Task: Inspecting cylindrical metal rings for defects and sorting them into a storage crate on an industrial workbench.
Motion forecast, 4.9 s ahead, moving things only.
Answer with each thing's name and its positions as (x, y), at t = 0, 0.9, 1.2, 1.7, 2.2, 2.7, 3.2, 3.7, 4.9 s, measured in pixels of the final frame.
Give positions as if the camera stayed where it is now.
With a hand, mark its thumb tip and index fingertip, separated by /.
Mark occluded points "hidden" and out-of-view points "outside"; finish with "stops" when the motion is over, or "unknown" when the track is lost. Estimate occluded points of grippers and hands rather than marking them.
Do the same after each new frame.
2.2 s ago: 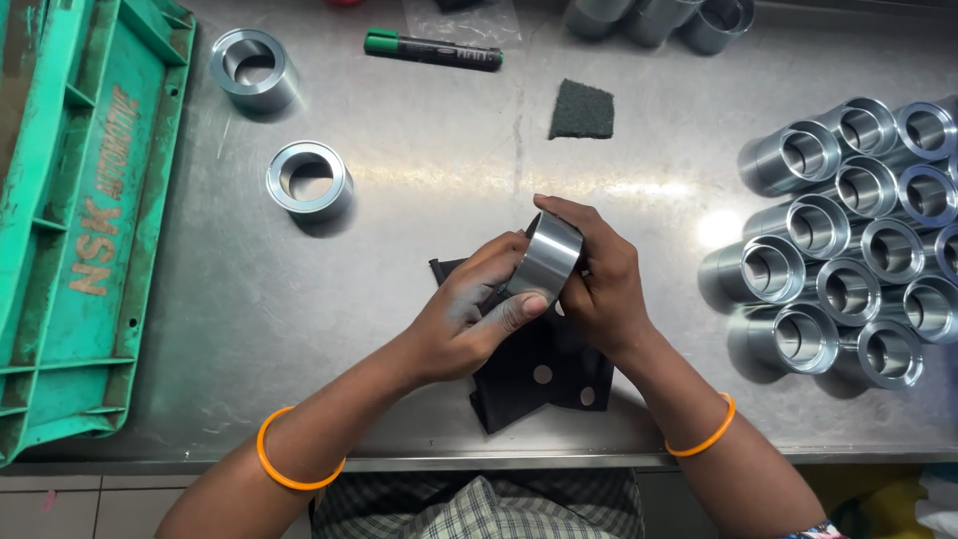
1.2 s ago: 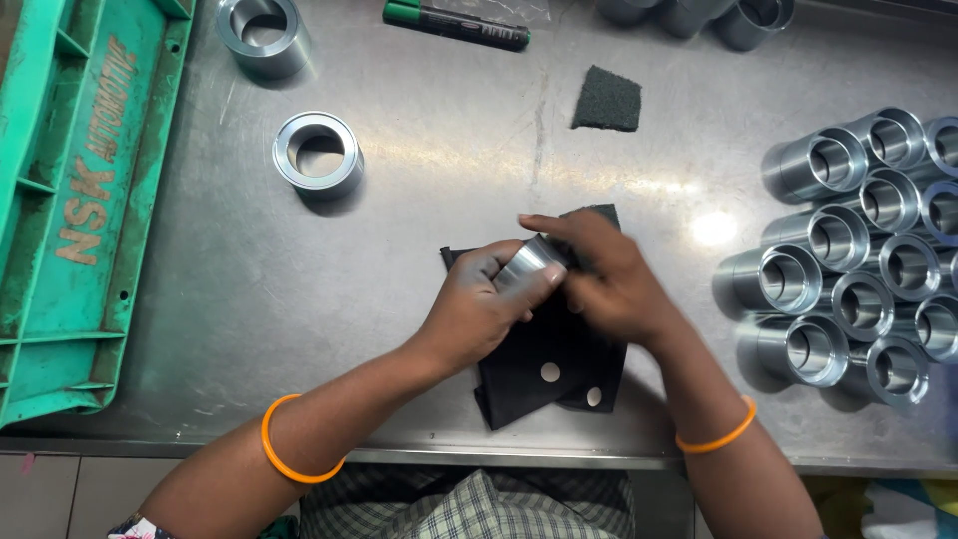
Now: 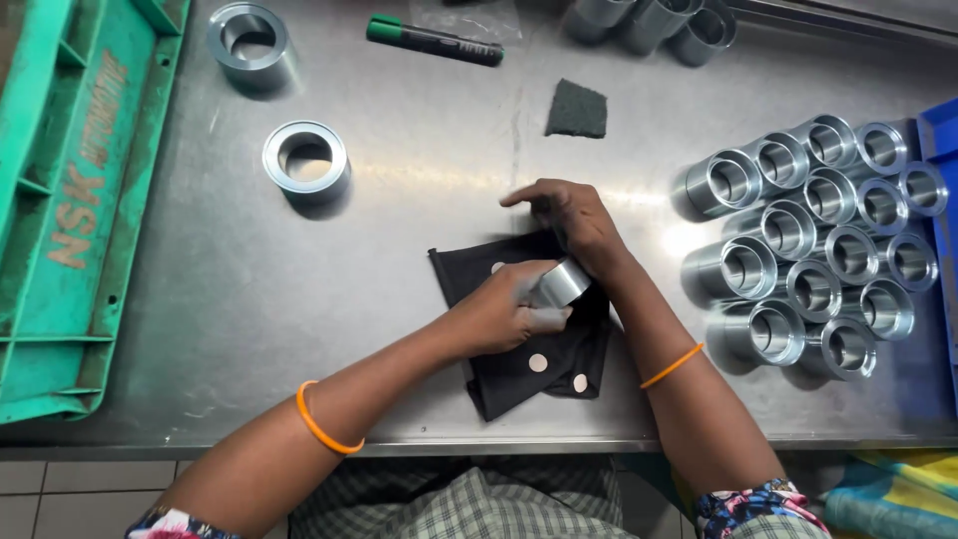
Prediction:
left hand: (569, 318)/(569, 292) (583, 307)/(551, 302) (552, 317)/(553, 301) (553, 313)/(552, 296) (560, 313)/(559, 290) (558, 327)/(568, 287) (549, 325)/(559, 278) (564, 328)/(567, 273) (543, 335)/(561, 300)
right hand: (559, 191)/(509, 209) (580, 161)/(526, 174) (518, 201)/(478, 203) (495, 217)/(468, 202) (518, 190)/(489, 195) (594, 161)/(531, 182) (574, 172)/(514, 190) (543, 184)/(509, 201) (560, 172)/(517, 195)

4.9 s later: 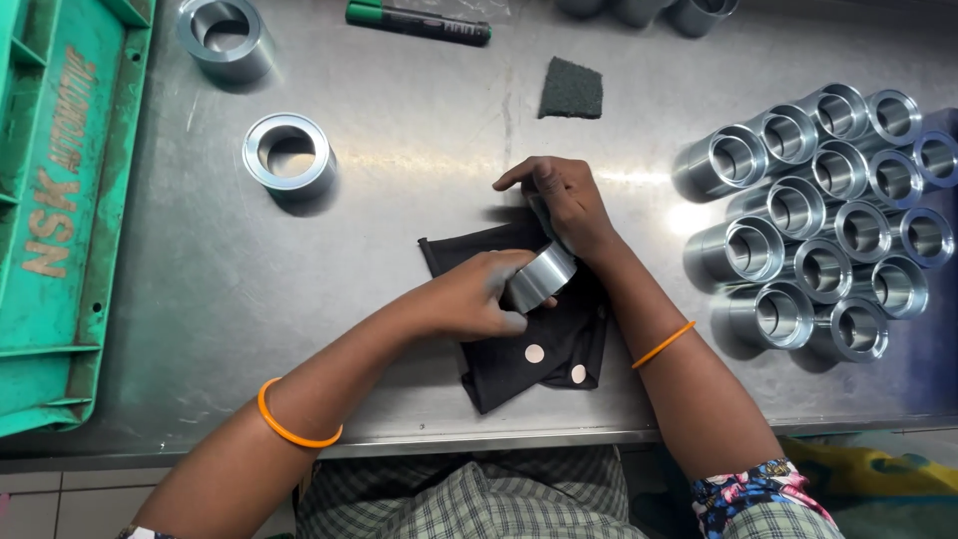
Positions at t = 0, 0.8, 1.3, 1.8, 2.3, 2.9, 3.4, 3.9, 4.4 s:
shiny steel ring: (540, 277) (533, 218) (549, 228) (515, 211) (467, 215) (394, 173) (327, 142) stops
shiny steel ring: (728, 159) (728, 159) (728, 159) (728, 159) (728, 159) (736, 163) (552, 220) (548, 209) (515, 200)
dark green scouring pad: (542, 219) (567, 215) stops
left hand: (533, 326)/(550, 289) (543, 262)/(547, 230) (550, 285)/(551, 246) (483, 205)/(506, 209) (403, 162)/(493, 186) (422, 179)/(401, 138) (536, 257)/(537, 239) (542, 268)/(543, 237) (466, 193)/(507, 204)
right hand: (543, 160)/(502, 185) (574, 171)/(553, 142) (535, 225)/(519, 188) (517, 211)/(509, 182) (497, 260)/(491, 215) (674, 158)/(688, 131) (546, 210)/(526, 173) (533, 211)/(519, 166) (526, 217)/(519, 182)

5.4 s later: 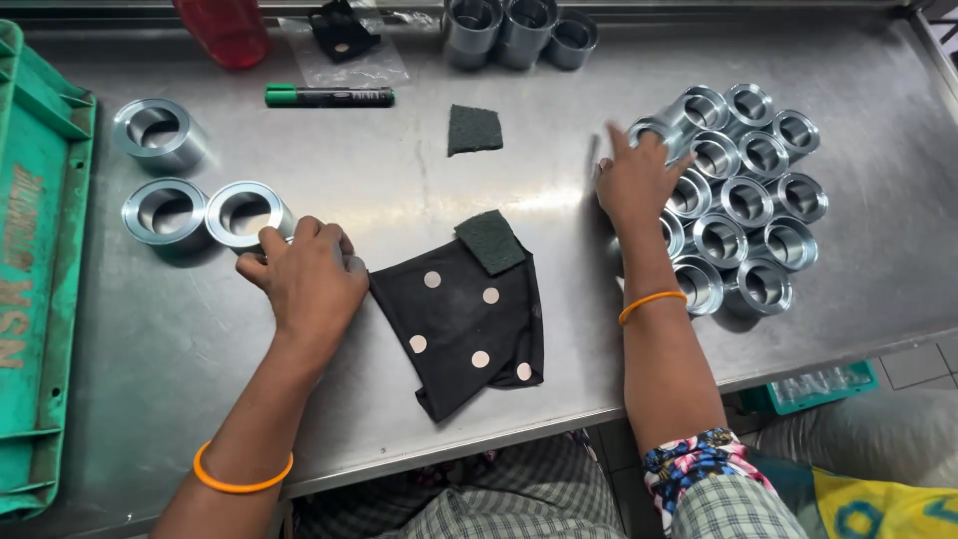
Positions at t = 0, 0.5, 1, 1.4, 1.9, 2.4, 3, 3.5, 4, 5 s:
shiny steel ring: (326, 264) (192, 287) stops
shiny steel ring: (653, 139) (446, 232) (435, 228) (415, 230) (363, 253) (350, 240) (263, 245) stops
shiny steel ring: (668, 235) (668, 235) (668, 235) (668, 235) (668, 235) (668, 235) (443, 251) (453, 244) (429, 241) (369, 239)
left hand: (355, 265)/(346, 251) (455, 276)/(460, 255) (455, 287)/(454, 257) (428, 266)/(442, 256) (324, 216)/(406, 211) (385, 240)/(364, 210) (438, 267)/(457, 260) (460, 293)/(460, 257) (407, 243)/(436, 244) (416, 245)/(392, 207)
right hand: (604, 160)/(626, 120) (461, 226)/(438, 190) (444, 245)/(427, 210) (448, 245)/(427, 198) (421, 298)/(410, 256) (584, 174)/(605, 178) (475, 241)/(443, 200) (459, 252)/(437, 223) (445, 246)/(435, 232) (606, 169)/(625, 154)

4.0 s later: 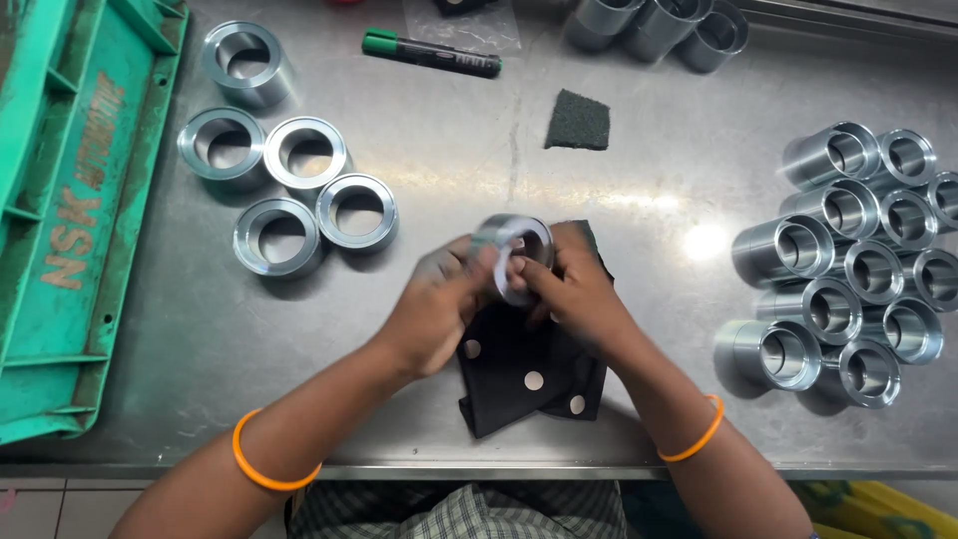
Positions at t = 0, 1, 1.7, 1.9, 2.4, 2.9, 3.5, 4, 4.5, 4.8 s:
shiny steel ring: (513, 259) (449, 246) (390, 161) stops
shiny steel ring: (792, 249) hidden (544, 279) (547, 283) (543, 285) (543, 288) (471, 283) (455, 271) (417, 216) (386, 212)
shiny steel ring: (840, 210) (840, 210) (840, 210) (840, 210) (840, 210) (840, 210) (840, 210) (840, 210) (754, 226) (579, 297)
left hand: (486, 255)/(514, 256) (490, 251)/(474, 207) (552, 338)/(546, 302) (552, 349)/(548, 306) (549, 351)/(548, 312) (548, 349)/(549, 314) (413, 232)/(479, 240) (482, 265)/(481, 235) (454, 231)/(451, 205) (519, 298)/(529, 280)
right hand: (523, 260)/(512, 240) (713, 200)/(739, 187) (558, 269)/(542, 227) (545, 277)/(525, 243) (540, 282)/(525, 259) (540, 287)/(530, 239) (493, 321)/(493, 268) (533, 319)/(503, 295) (737, 224)/(741, 187) (587, 272)/(570, 225)

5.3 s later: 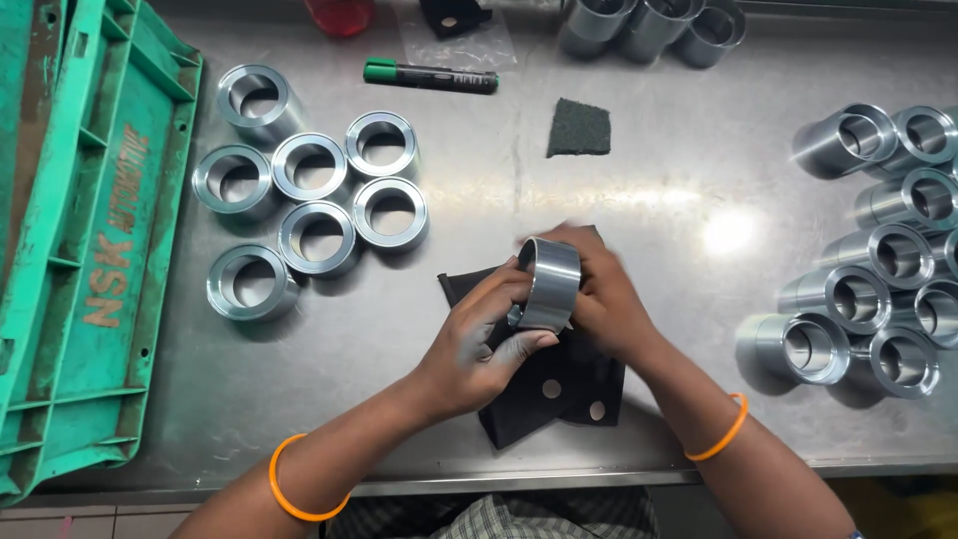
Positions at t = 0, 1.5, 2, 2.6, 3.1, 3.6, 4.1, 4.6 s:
shiny steel ring: (548, 283) (423, 287) (374, 302) stops
shiny steel ring: (801, 347) (801, 347) (638, 322) (545, 282) (545, 285) (553, 323) (553, 310) (545, 313)
dark green scouring pad: (577, 247) (577, 247) (577, 247) hidden hidden (556, 265) hidden hidden
left hand: (553, 343)/(548, 301) (461, 296)/(446, 277) (539, 325)/(546, 284) (551, 343)/(545, 306) (551, 340)/(553, 302) (564, 360)/(565, 339) (556, 358)/(563, 332) (539, 355)/(543, 331)
right hand: (542, 278)/(527, 241) (685, 269)/(704, 257) (672, 345)/(660, 298) (547, 279)/(528, 241) (549, 275)/(524, 235) (553, 246)/(543, 224) (525, 254)/(503, 262) (504, 265)/(475, 265)

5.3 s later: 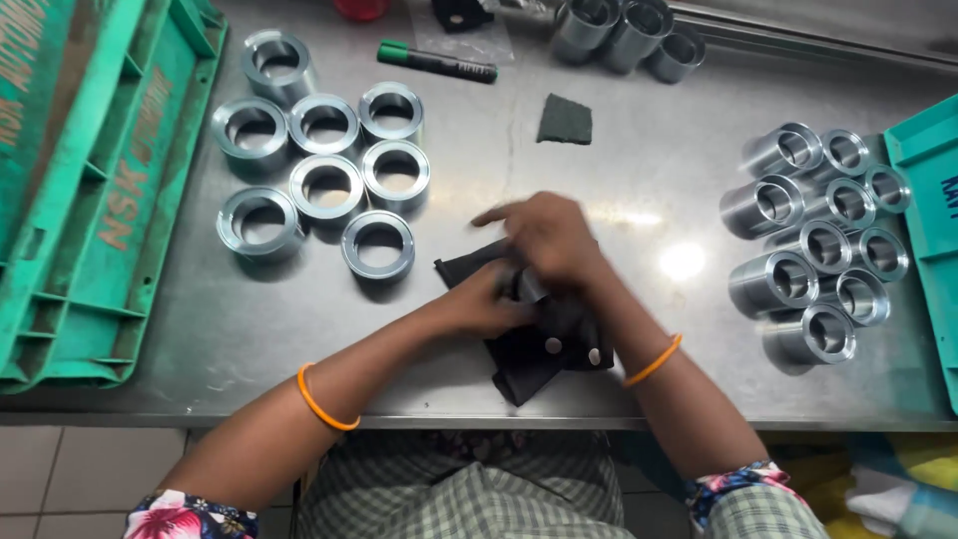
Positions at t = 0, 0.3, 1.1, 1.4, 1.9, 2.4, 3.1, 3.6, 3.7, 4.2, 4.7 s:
shiny steel ring: (527, 284) (548, 267) (532, 283) (544, 271) (535, 267) (544, 267) (551, 279) (545, 272) (546, 271) (547, 266) (548, 261)
left hand: (536, 314)/(546, 288) (550, 309)/(562, 287) (546, 310)/(559, 270) (544, 305)/(557, 270) (542, 299)/(550, 269) (545, 303)/(559, 255) (547, 315)/(562, 278) (540, 311)/(558, 277) (540, 311)/(554, 279) (540, 300)/(549, 277) (541, 298)/(556, 263)
right hand: (498, 222)/(477, 228) (548, 181)/(523, 206) (531, 210)/(532, 234) (517, 205)/(532, 239) (514, 210)/(527, 224) (528, 199)/(525, 217) (518, 217)/(503, 227) (535, 187)/(485, 193) (493, 246)/(463, 218) (485, 207)/(469, 207) (513, 168)/(488, 188)

